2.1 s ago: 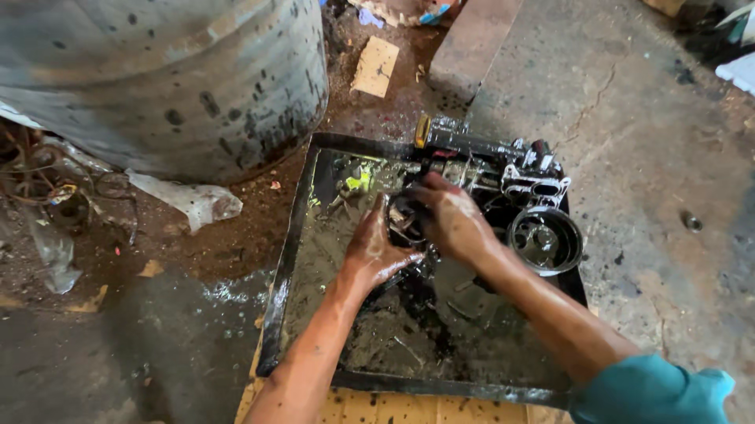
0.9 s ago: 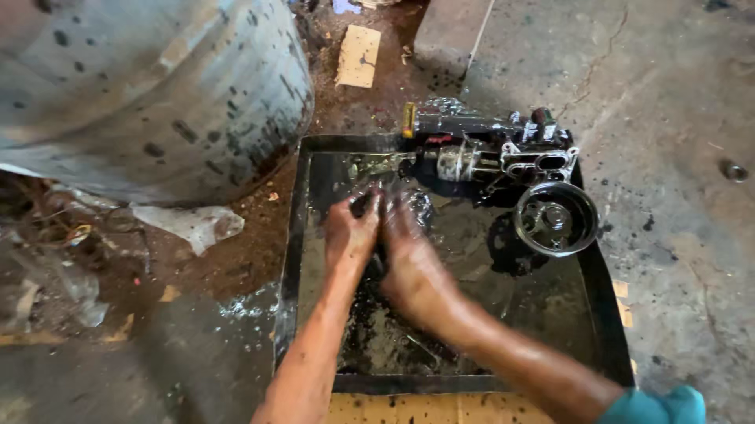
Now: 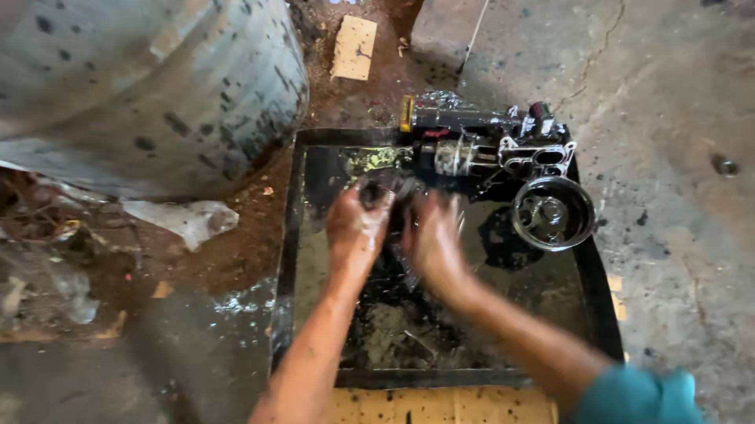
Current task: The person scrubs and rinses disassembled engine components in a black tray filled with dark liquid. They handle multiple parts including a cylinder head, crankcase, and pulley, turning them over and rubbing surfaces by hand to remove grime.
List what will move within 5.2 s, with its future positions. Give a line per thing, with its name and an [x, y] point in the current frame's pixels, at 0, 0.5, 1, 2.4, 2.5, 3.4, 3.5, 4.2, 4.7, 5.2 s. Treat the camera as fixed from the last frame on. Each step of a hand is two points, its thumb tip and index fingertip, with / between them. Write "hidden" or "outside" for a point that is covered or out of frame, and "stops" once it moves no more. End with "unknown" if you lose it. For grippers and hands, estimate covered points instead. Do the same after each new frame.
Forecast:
oily finned metal engine housing: [387, 224] [390, 221] [382, 238] [382, 244] [383, 242] [375, 239] [379, 237] [380, 230] [382, 228] [386, 216]
dark oil-soaked scrubbing rag: [419, 198] [419, 202] [458, 226] [414, 208] [421, 225] [431, 202] [430, 199] [397, 208] [419, 226] [453, 220]
left hand: [390, 197]/[372, 191] [397, 198]/[374, 177] [379, 175]/[374, 181] [387, 188]/[349, 163] [384, 188]/[355, 172] [349, 205]/[307, 178] [370, 205]/[334, 182] [385, 190]/[346, 166] [401, 190]/[363, 165] [403, 235]/[371, 170]
right hand: [412, 221]/[419, 194] [406, 233]/[412, 207] [456, 238]/[460, 218] [418, 207]/[423, 194] [410, 227]/[409, 205] [425, 231]/[427, 193] [425, 234]/[411, 198] [412, 265]/[400, 202] [428, 264]/[414, 218] [455, 246]/[449, 216]

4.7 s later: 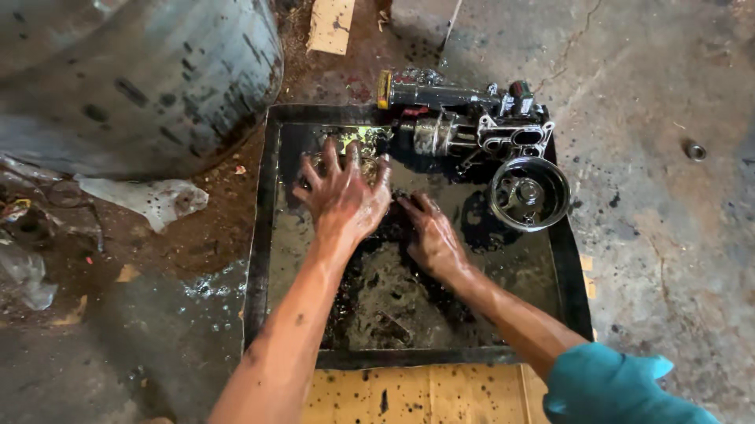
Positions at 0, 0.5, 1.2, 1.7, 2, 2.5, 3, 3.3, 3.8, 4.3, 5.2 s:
oily finned metal engine housing: [368, 206] [372, 194] [377, 193] [368, 190] [368, 208] [368, 209] [334, 222] [342, 217] [353, 209] [360, 217] [376, 207]
dark oil-soaked scrubbing rag: [407, 206] [441, 199] [427, 188] [406, 227] [437, 201] [436, 199] [406, 205] [415, 228] [388, 222] [403, 201] [443, 191]
left hand: [387, 167]/[348, 141] [389, 214]/[356, 147] [392, 207]/[353, 146] [400, 184]/[351, 142] [370, 156]/[329, 166] [349, 163]/[309, 173] [313, 160]/[279, 154] [329, 153]/[298, 139] [345, 153]/[313, 136] [362, 154]/[328, 136] [341, 149]/[307, 148]
right hand: [416, 244]/[402, 198] [443, 226]/[438, 195] [429, 216]/[433, 172] [410, 250]/[411, 220] [428, 236]/[426, 207] [421, 214]/[422, 181] [411, 224]/[399, 179] [422, 252]/[408, 225] [391, 239]/[379, 192] [399, 228]/[397, 183] [433, 214]/[422, 192]

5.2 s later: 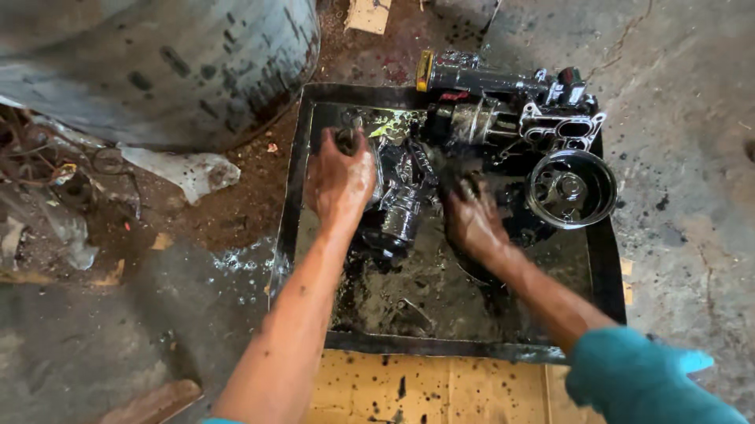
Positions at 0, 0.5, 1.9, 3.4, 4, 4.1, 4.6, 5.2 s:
oily finned metal engine housing: [392, 194] [362, 180] [373, 204] [379, 194] [391, 201] [385, 205] [372, 215] [368, 207]
dark oil-soaked scrubbing rag: [460, 183] [402, 180] [420, 199] [421, 191] [443, 181] [441, 169] [403, 166] [427, 197]
left hand: [361, 132]/[325, 130] [323, 178]/[299, 197] [351, 225]/[325, 224] [389, 179]/[348, 166] [389, 182]/[343, 178] [378, 197]/[336, 197] [357, 212]/[313, 206] [355, 192]/[327, 198]
right hand: [448, 206]/[439, 182] [394, 234]/[383, 178] [424, 215]/[434, 174] [430, 201]/[425, 196] [445, 188]/[441, 183] [433, 178]/[419, 157] [405, 191]/[393, 172] [441, 207]/[439, 175]

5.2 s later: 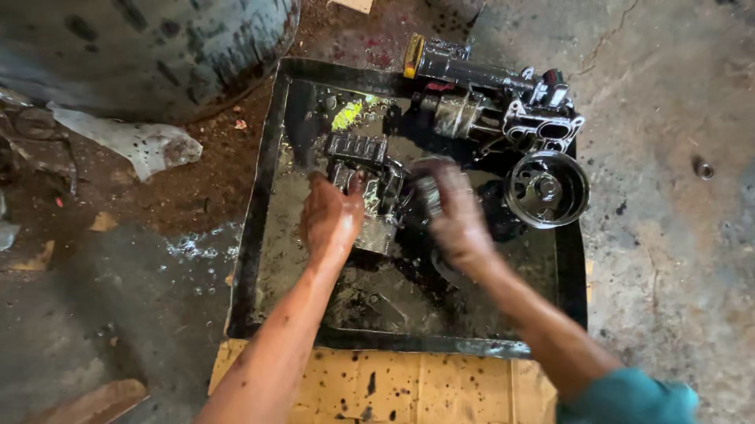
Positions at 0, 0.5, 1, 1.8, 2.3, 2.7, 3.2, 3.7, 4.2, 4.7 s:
oily finned metal engine housing: [369, 192] [363, 187] [380, 193] [389, 185] [398, 183] [400, 188] [397, 196] [388, 212] [375, 182] [387, 194]
dark oil-soaked scrubbing rag: [427, 186] [409, 184] [443, 203] [424, 150] [461, 177] [434, 222] [457, 218] [432, 173] [425, 178] [427, 176]
left hand: [358, 175]/[324, 179] [359, 175]/[324, 181] [365, 181]/[327, 184] [403, 156]/[369, 119] [399, 137]/[399, 123] [412, 141]/[401, 126] [411, 151]/[399, 135] [402, 168]/[408, 158] [373, 115]/[375, 111] [396, 122]/[389, 121]
right hand: [442, 197]/[442, 164] [413, 207]/[414, 166] [447, 201]/[452, 186] [427, 185]/[413, 146] [456, 192]/[462, 156] [438, 264]/[420, 189] [457, 233]/[450, 201] [424, 203]/[414, 175] [429, 212]/[435, 168] [431, 244]/[398, 201]

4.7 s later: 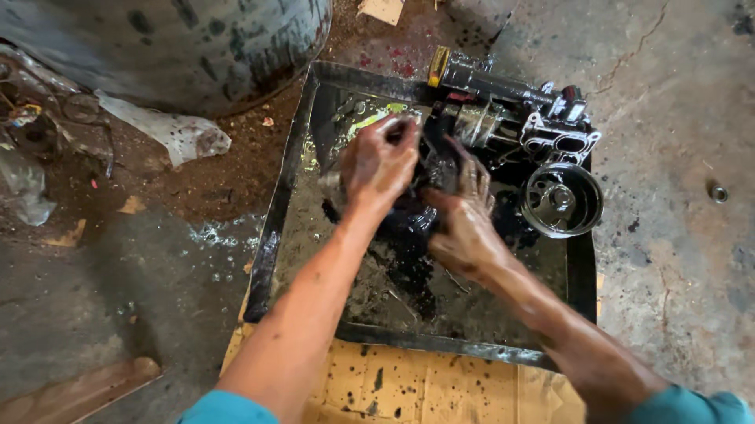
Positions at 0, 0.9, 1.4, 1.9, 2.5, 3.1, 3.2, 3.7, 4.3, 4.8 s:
oily finned metal engine housing: [407, 188] [406, 205] [403, 205] [410, 213] [404, 215] stops
dark oil-soaked scrubbing rag: [444, 174] [466, 184] [472, 198] [467, 192] [463, 196] [454, 212] [455, 213] [452, 204] [479, 189] [487, 204]
left hand: [419, 121]/[411, 120] [444, 146]/[436, 138] [443, 140]/[435, 138] [445, 143]/[437, 139] [446, 146]/[438, 142] [446, 144]/[439, 140] [446, 145]/[436, 139] [447, 146]/[441, 140] [444, 146]/[437, 138] [443, 146]/[435, 142]
right hand: [445, 239]/[415, 197] [455, 208]/[460, 172] [472, 203]/[471, 188] [451, 244]/[442, 201] [452, 225]/[445, 195] [447, 227]/[444, 204] [455, 231]/[450, 198] [441, 227]/[436, 204] [475, 210]/[469, 174] [472, 221]/[481, 186]

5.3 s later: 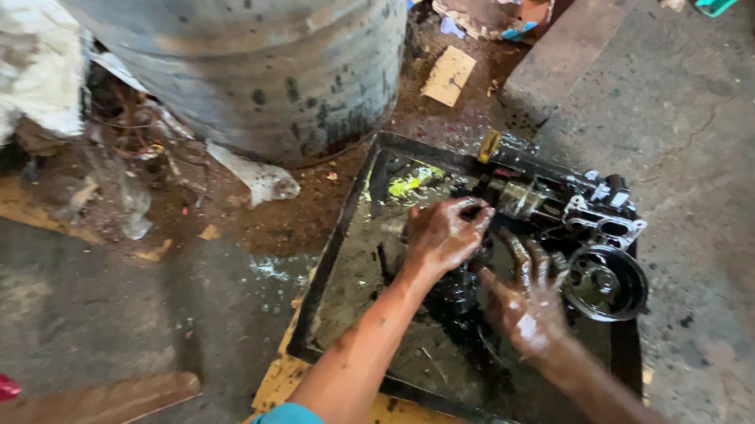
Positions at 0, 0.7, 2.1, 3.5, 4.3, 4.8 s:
oily finned metal engine housing: [448, 271] [442, 272] [452, 263] [452, 261] [455, 255] [448, 261]
dark oil-soaked scrubbing rag: [505, 259] [499, 258] [537, 253] [473, 200] [522, 259] [492, 229]
left hand: [491, 212]/[483, 207] [492, 214]/[482, 207] [466, 213]/[476, 212] [452, 230]/[448, 214] [437, 229]/[438, 217] [452, 209]/[445, 214]
right hand: [496, 301]/[477, 270] [483, 303]/[476, 266] [522, 245]/[512, 232] [480, 206]/[473, 188] [511, 261]/[509, 234] [486, 256]/[477, 215]

